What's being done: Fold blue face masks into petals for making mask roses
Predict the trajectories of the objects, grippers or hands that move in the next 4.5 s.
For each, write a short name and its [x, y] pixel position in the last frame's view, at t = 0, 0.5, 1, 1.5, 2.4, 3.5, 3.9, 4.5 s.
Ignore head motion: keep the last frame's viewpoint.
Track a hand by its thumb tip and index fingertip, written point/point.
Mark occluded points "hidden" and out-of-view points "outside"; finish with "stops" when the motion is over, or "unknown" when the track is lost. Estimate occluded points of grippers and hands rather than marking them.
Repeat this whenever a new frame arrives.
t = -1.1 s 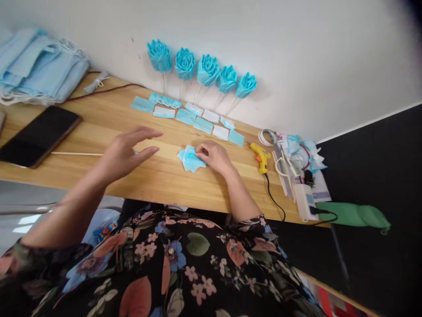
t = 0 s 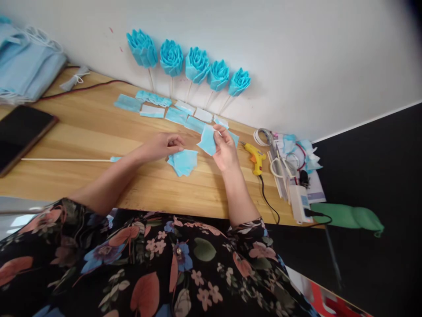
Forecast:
light blue square of mask fabric: [208, 140] [198, 164] [193, 160] [188, 146] [187, 138] [186, 136] [186, 137] [188, 139]
left hand: [184, 150]/[185, 148] [184, 149]/[187, 147] [185, 131]/[188, 148] [185, 145]/[184, 147] [180, 133]/[176, 139] [180, 132]/[175, 138] [180, 134]/[176, 140] [182, 135]/[177, 140]
right hand: [215, 131]/[213, 128] [198, 149]/[193, 144] [196, 144]/[191, 140] [204, 134]/[197, 132] [207, 134]/[200, 128] [201, 137]/[198, 131] stops

